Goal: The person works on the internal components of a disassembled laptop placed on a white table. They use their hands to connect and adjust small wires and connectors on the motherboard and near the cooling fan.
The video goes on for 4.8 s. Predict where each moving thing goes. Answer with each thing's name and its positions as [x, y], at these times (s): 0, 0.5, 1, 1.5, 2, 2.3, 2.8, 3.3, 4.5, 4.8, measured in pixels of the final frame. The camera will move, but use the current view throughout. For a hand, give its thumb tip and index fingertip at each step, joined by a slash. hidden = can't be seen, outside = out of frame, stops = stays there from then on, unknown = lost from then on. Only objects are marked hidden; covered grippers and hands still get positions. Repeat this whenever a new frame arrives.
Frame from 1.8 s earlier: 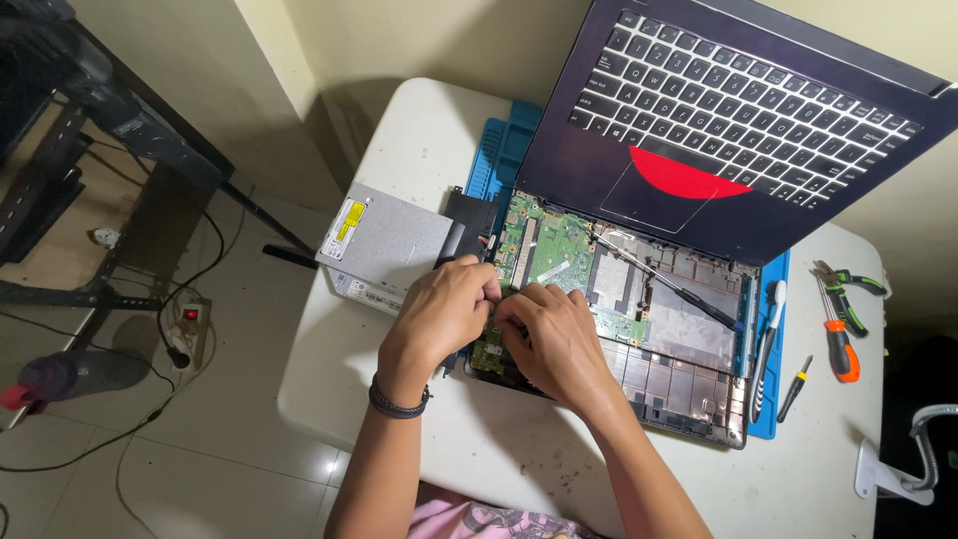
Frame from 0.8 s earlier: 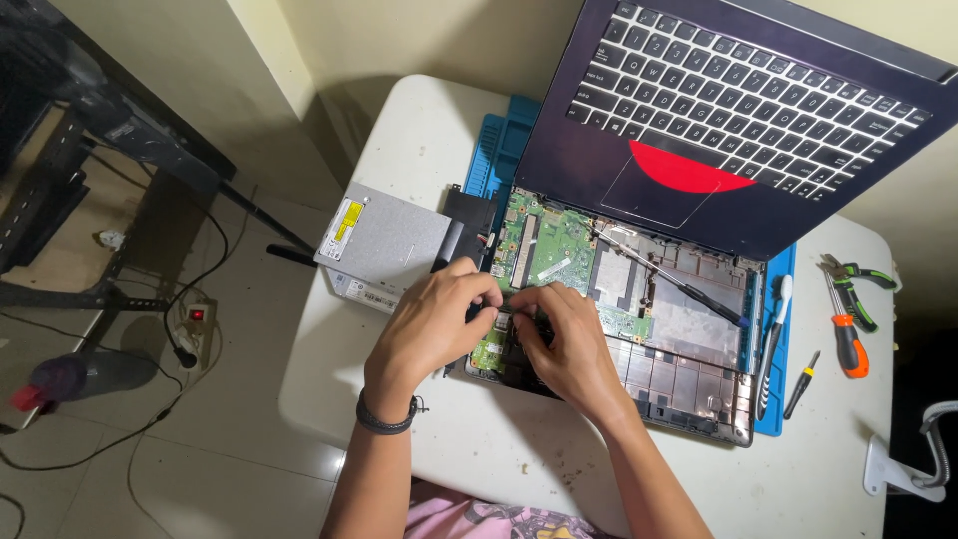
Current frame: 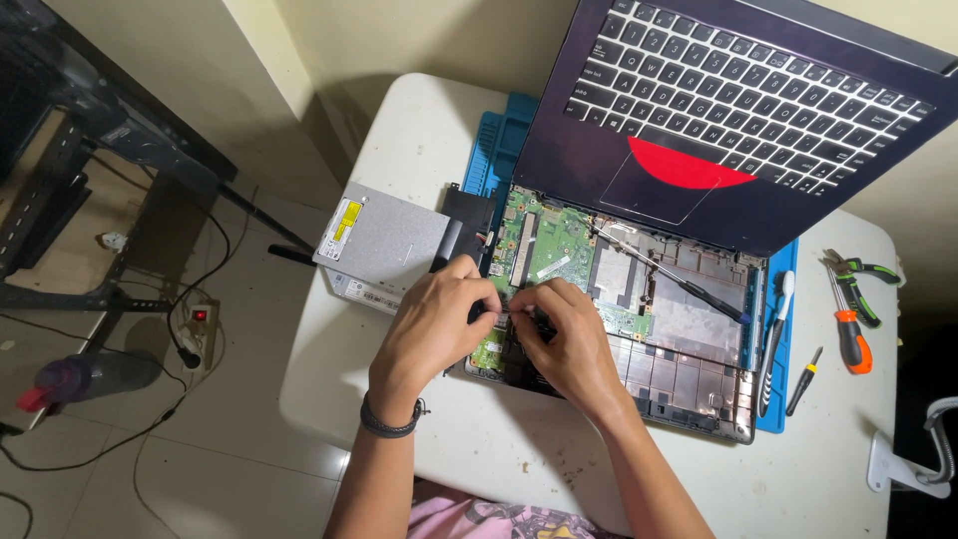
left hand: [485, 312]/[487, 322] [487, 313]/[489, 323] [485, 315]/[486, 322] [488, 316]/[490, 322] [489, 314]/[488, 329] [488, 315]/[489, 329] [489, 333]/[494, 327] [493, 352]/[496, 328] [491, 345]/[501, 316] [485, 334]/[498, 316]

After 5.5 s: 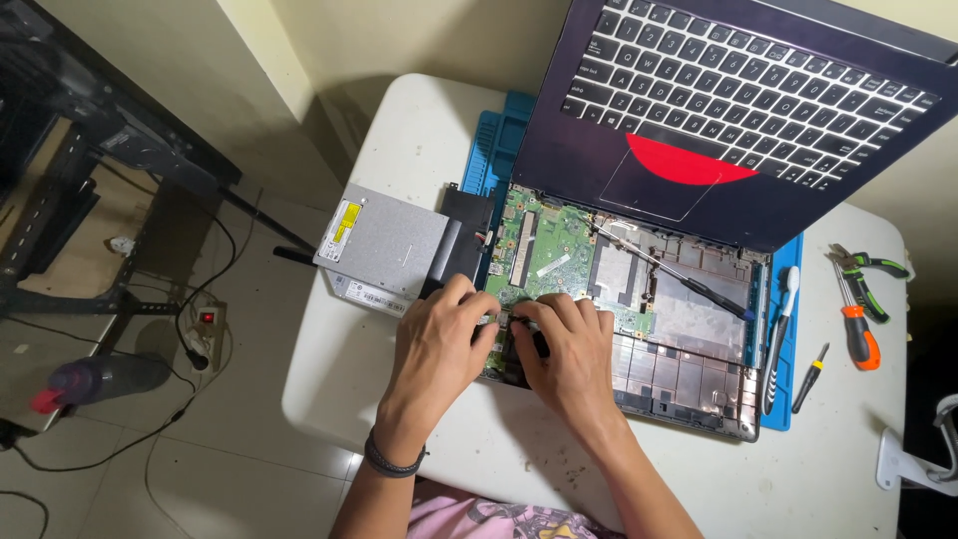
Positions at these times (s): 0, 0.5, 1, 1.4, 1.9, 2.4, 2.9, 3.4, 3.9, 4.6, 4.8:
precision screwdriver with black and blue handle: [677, 277] [677, 277] [677, 277] [677, 277] [686, 274] [681, 274] [685, 270] [702, 278] [705, 274] [668, 284] [662, 288]
left hand: [489, 326]/[493, 316] [489, 323]/[495, 315] [494, 323]/[502, 319] [539, 258]/[552, 237] [539, 227]/[554, 209] [533, 223]/[554, 205] [585, 240]/[596, 210] [600, 243]/[614, 240] [599, 243]/[612, 236] [585, 276]/[587, 263] [578, 286]/[574, 278]
right hand: [518, 324]/[517, 309] [519, 323]/[509, 320] [651, 302]/[647, 287] [695, 288]/[696, 274] [700, 289]/[698, 280] [692, 293]/[696, 280] [701, 287]/[694, 279] [704, 284]/[698, 282] [711, 289]/[707, 283] [691, 299]/[677, 288] [687, 306]/[678, 288]

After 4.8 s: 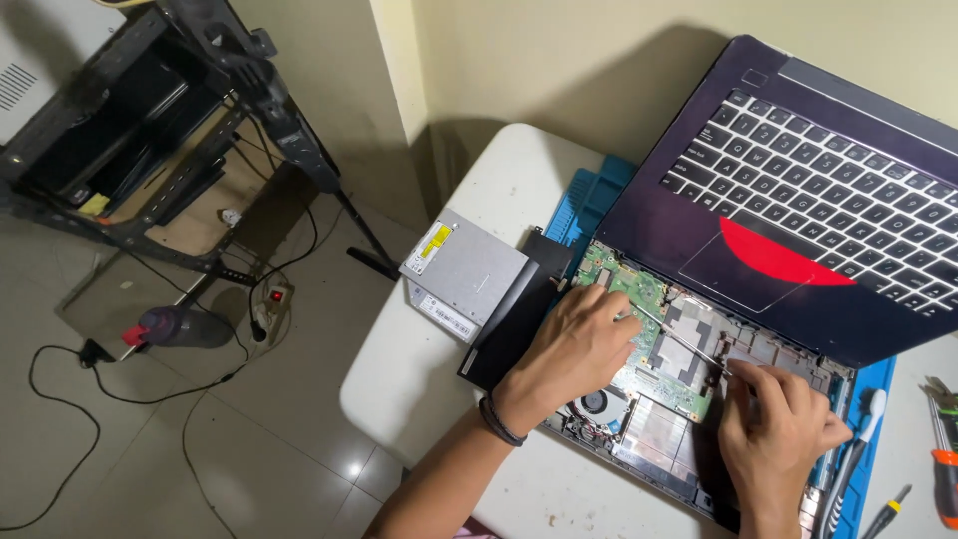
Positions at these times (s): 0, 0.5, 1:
left hand: [626, 342]/[624, 333] [603, 419]/[588, 392] [530, 343]/[534, 320]
right hand: [736, 389]/[730, 368] [620, 335]/[614, 318] [570, 309]/[563, 294]

